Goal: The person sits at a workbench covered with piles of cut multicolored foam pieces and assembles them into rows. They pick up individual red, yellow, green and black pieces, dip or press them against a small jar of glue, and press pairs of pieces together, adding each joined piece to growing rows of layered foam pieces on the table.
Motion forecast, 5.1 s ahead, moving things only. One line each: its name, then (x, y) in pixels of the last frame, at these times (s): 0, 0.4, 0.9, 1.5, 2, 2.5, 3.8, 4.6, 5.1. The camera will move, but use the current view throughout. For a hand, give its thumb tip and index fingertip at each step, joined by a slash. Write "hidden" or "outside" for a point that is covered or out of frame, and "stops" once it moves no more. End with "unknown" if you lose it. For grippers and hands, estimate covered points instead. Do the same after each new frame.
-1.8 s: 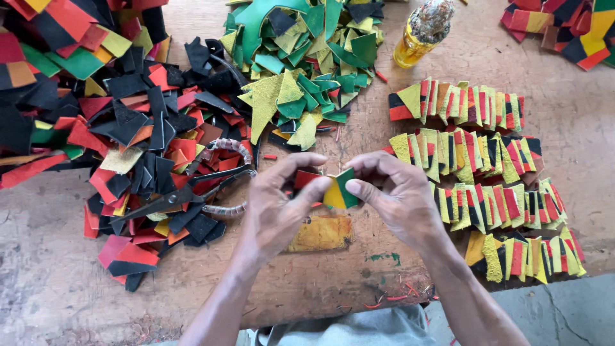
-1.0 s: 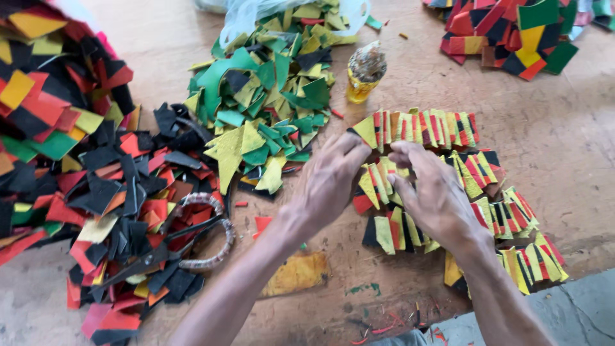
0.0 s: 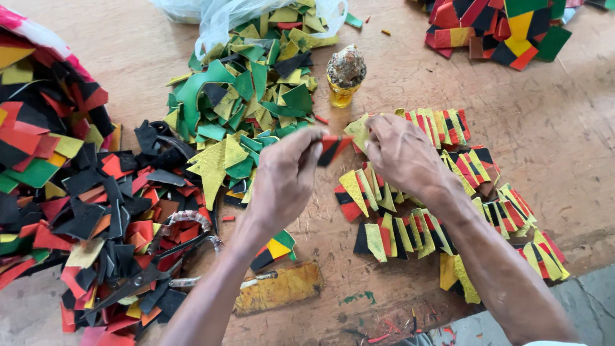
red and black striped foam piece: (331, 149) (327, 213) (321, 241) (292, 227) (287, 233) (294, 239) stops
green foam triangle with yellow back: (358, 131) (356, 132) (357, 166) (359, 218) (332, 212) (323, 231) (318, 231) (315, 232) (318, 236)
left hand: (319, 145)/(324, 136) (313, 215)/(320, 198) (320, 241)/(326, 218) (289, 223)/(291, 210) (300, 229)/(299, 210) (307, 227)/(305, 215) (306, 224)/(304, 213) (305, 221)/(304, 210) (310, 227)/(304, 209)
right hand: (369, 142)/(372, 132) (369, 124)/(364, 112) (345, 193)/(339, 180) (369, 216)/(367, 205) (351, 219)/(348, 199) (336, 228)/(331, 209) (330, 227)/(326, 208) (327, 230)/(323, 212) (328, 223)/(325, 212)

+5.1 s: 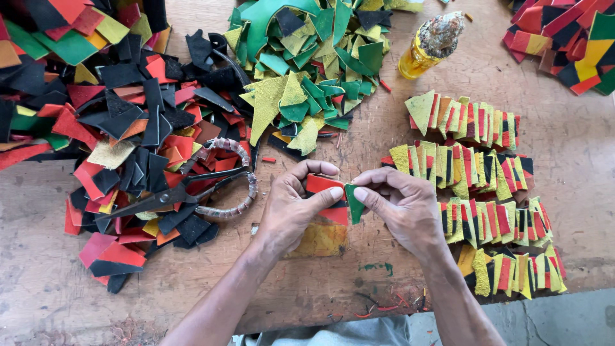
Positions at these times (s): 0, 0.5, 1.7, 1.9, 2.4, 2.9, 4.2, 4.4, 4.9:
left hand: (339, 192)/(335, 174) (342, 194)/(334, 175) (346, 202)/(336, 168) (344, 203)/(333, 161) (341, 197)/(327, 161) (345, 207)/(334, 160) (343, 208)/(334, 168) (343, 196)/(323, 153) (348, 213)/(347, 182)
right hand: (359, 193)/(357, 181) (357, 198)/(357, 188) (359, 198)/(358, 188) (359, 195)/(358, 186) (355, 198)/(354, 184) (365, 206)/(362, 194) (356, 208)/(354, 197) (356, 202)/(354, 189) (366, 216)/(355, 209)

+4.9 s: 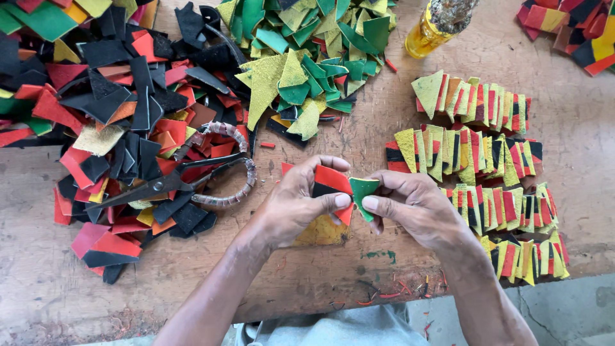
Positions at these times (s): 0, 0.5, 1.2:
red and black striped foam piece: (332, 192) (330, 180) (326, 172)
green foam triangle with yellow back: (363, 195) (362, 183) (359, 171)
left hand: (349, 200)/(348, 167) (348, 193)/(335, 153) (344, 190)/(323, 135)
right hand: (367, 202)/(357, 195) (363, 193)/(360, 183) (364, 193)/(362, 184)

